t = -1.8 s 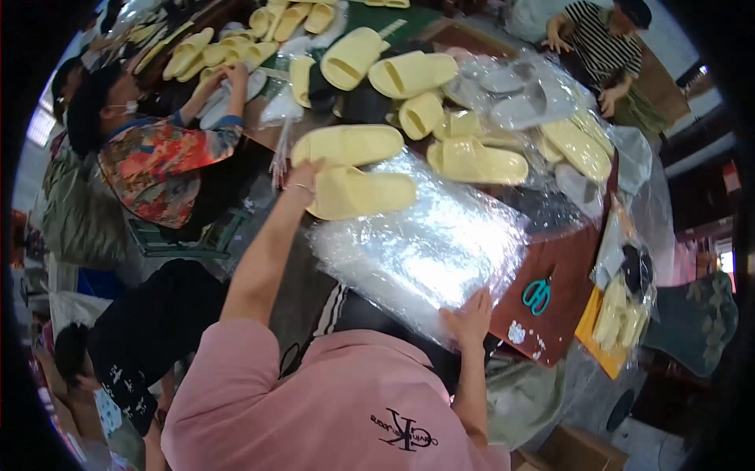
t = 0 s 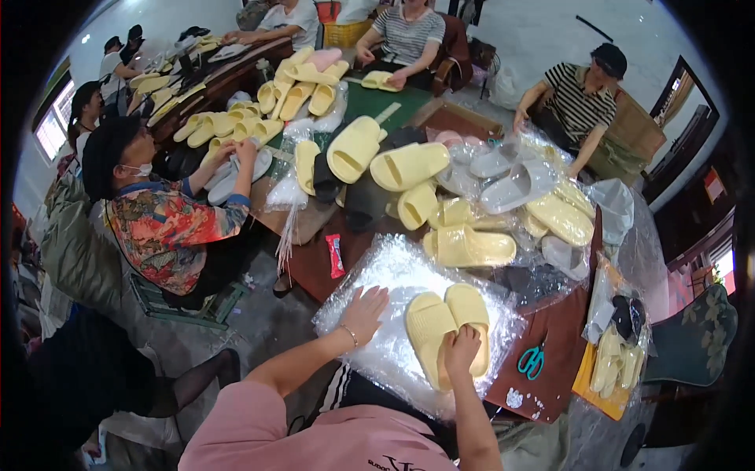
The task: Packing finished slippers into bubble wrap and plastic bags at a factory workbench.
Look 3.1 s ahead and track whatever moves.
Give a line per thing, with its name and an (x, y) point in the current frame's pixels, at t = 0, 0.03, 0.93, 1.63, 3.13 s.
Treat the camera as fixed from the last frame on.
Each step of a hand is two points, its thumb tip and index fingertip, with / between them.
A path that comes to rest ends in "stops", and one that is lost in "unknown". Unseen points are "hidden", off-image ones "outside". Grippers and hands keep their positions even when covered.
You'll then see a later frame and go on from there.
pair of yellow slippers: (447, 332) (447, 332) (423, 311) (457, 333) (538, 135)
left hand: (382, 326)/(385, 299) (381, 328)/(385, 302) (377, 345)/(380, 327) (420, 331)/(426, 303) (426, 124)/(438, 123)
right hand: (452, 335)/(458, 329) (454, 336)/(459, 329) (435, 316)/(438, 304) (452, 349)/(454, 340) (480, 377)/(482, 368)

